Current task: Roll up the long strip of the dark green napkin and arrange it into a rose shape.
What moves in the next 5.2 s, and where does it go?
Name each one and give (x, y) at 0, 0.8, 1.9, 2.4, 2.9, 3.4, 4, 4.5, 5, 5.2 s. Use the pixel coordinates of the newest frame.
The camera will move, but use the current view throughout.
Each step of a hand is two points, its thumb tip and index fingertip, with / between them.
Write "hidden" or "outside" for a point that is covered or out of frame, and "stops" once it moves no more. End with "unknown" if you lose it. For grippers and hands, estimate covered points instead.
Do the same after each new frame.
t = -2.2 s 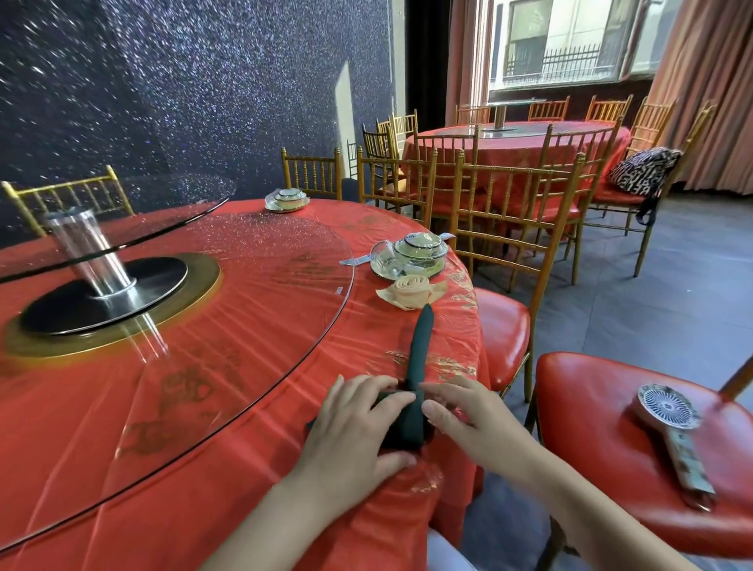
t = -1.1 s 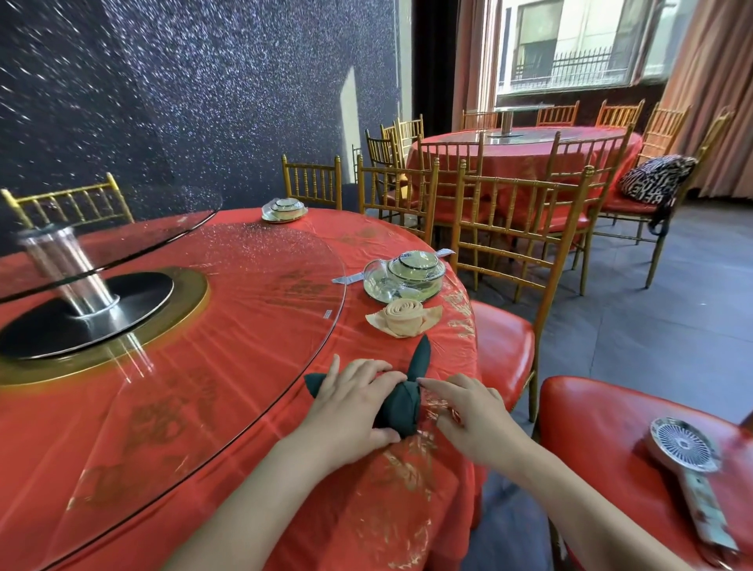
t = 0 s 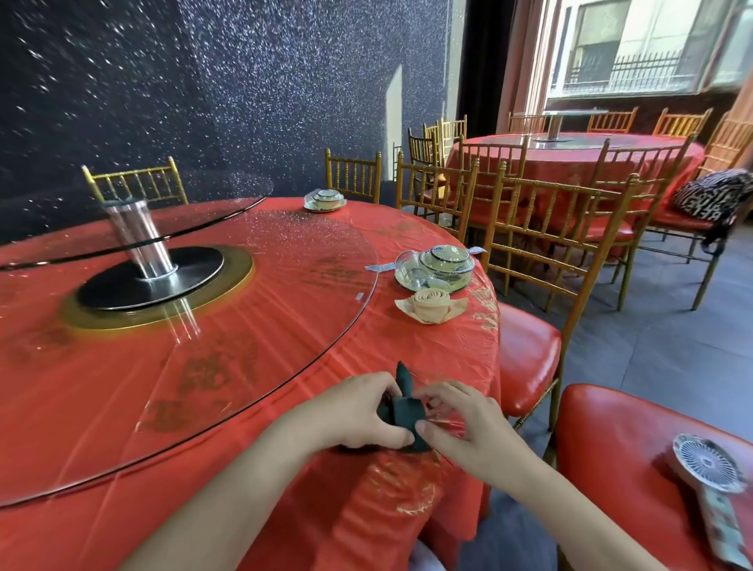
dark green cloth napkin: (406, 417) (393, 382) (391, 359) (313, 411) (288, 435) (296, 439) (296, 445) (296, 443) (303, 450) (304, 448)
left hand: (415, 435)/(406, 397) (406, 409)/(400, 339) (396, 371)/(387, 349) (322, 425)/(309, 396) (310, 448)/(294, 413) (303, 438)/(306, 414) (302, 434)/(299, 428) (299, 430)/(300, 432) (299, 427)/(303, 427) (296, 428)/(303, 424)
right hand: (418, 420)/(405, 399) (412, 395)/(397, 369) (397, 380)/(390, 343) (326, 432)/(303, 392) (299, 428)/(298, 422) (322, 444)/(332, 447) (316, 437)/(319, 440) (310, 436)/(312, 441) (317, 447)/(310, 436) (314, 442)/(309, 422)

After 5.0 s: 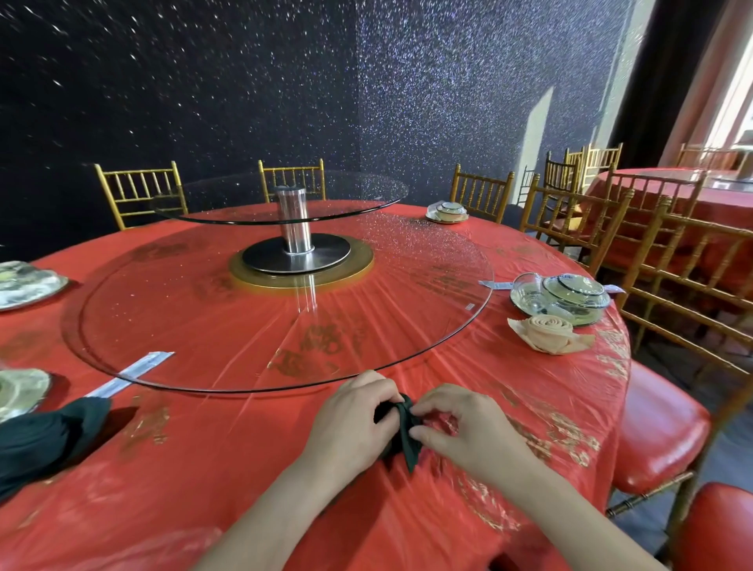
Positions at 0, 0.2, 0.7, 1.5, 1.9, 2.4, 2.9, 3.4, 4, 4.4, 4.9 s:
dark green cloth napkin: (399, 426) (400, 425) (393, 427) (393, 431) (393, 432) (396, 434) (387, 420) (385, 422) (383, 433) (380, 430) (392, 436)
left hand: (399, 405)/(403, 406) (397, 404)/(403, 403) (393, 409)/(394, 407) (389, 413)/(393, 411) (391, 412)/(396, 410) (386, 406)/(403, 398) (343, 349)/(390, 381) (386, 359)/(390, 359) (413, 388)/(386, 375) (365, 370)/(360, 374) (383, 388)/(397, 379)
right hand: (412, 429)/(407, 416) (410, 423)/(408, 403) (410, 413)/(407, 403) (406, 410)/(401, 394) (413, 425)/(414, 410) (408, 458)/(410, 409) (389, 432)/(413, 424) (391, 436)/(403, 404) (388, 356)/(415, 353) (415, 390)/(418, 367) (410, 391)/(392, 387)

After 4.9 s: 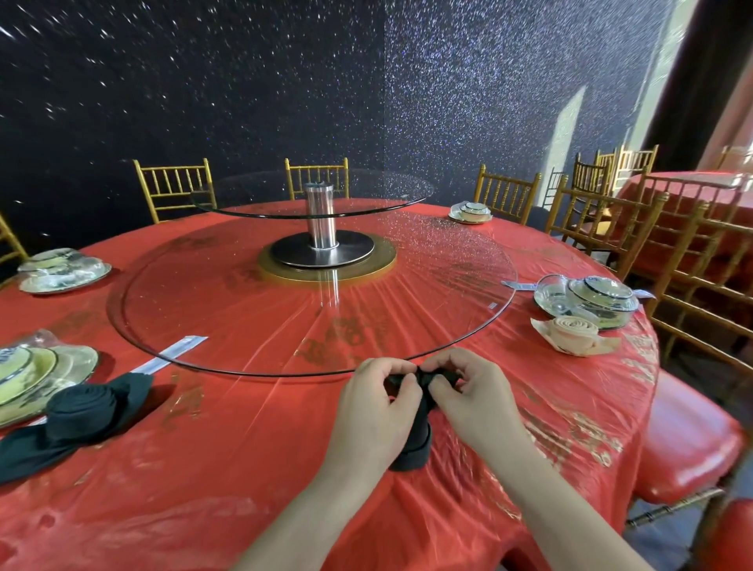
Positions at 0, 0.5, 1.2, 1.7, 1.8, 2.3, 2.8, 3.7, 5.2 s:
dark green cloth napkin: (416, 421) (398, 435) (405, 427) (399, 428) (396, 429) (392, 422) (402, 428) (403, 431) (402, 424)
left hand: (408, 376)/(423, 368) (348, 415)/(388, 393) (395, 408)/(399, 367) (383, 429)/(381, 368) (379, 429)/(374, 371) (385, 430)/(378, 375) (383, 425)/(377, 375) (386, 432)/(380, 383) (390, 370)/(371, 393)
right hand: (434, 380)/(418, 375) (462, 433)/(427, 419) (404, 381)/(408, 388) (413, 386)/(413, 399) (418, 392)/(419, 403) (402, 439)/(415, 423) (419, 453)/(430, 460) (437, 393)/(433, 396) (403, 380)/(436, 409)

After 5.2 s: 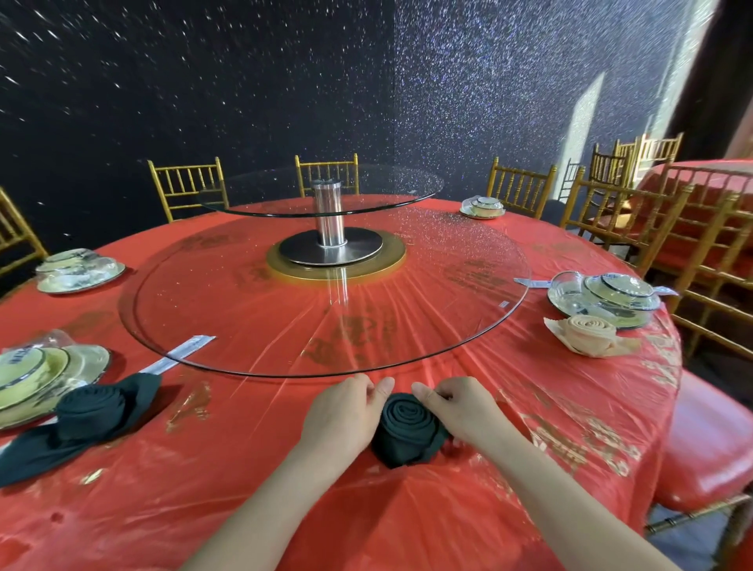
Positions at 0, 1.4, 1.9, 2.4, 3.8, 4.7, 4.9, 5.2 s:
dark green cloth napkin: (408, 427) (382, 434) (373, 440) (406, 434) (403, 441) (410, 414) (438, 384) (485, 307)
left hand: (396, 373)/(377, 395) (362, 416)/(354, 433) (343, 416)/(337, 431) (384, 432)/(397, 414) (412, 445)/(385, 436) (429, 406)/(407, 410) (443, 377)/(438, 378) (478, 301)/(476, 310)
right hand: (409, 383)/(443, 413) (371, 445)/(376, 414) (378, 445)/(380, 425) (404, 450)/(414, 364) (430, 424)/(433, 422) (421, 403)/(424, 395) (450, 371)/(442, 370) (502, 295)/(489, 295)

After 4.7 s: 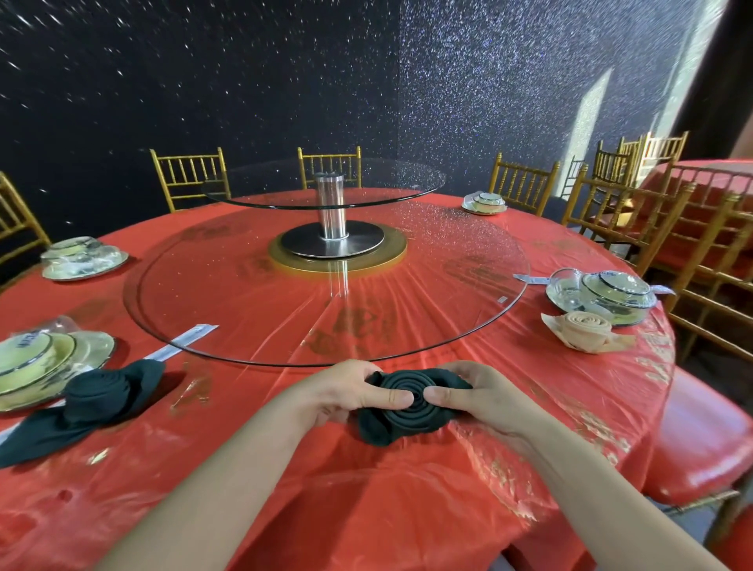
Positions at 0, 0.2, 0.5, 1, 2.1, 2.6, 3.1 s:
dark green cloth napkin: (408, 403) (436, 375) (483, 301) (519, 212) (557, 208) (537, 217) (527, 229)
left hand: (426, 395)/(405, 399) (441, 368)/(436, 369) (477, 296)/(475, 304) (518, 193)/(512, 217) (556, 203)/(548, 210) (535, 211)/(521, 222) (526, 224)/(512, 222)
right hand: (419, 392)/(422, 385) (447, 362)/(440, 362) (500, 289)/(488, 290) (535, 198)/(527, 209) (565, 198)/(559, 207) (540, 207)/(540, 213) (531, 221)/(540, 230)

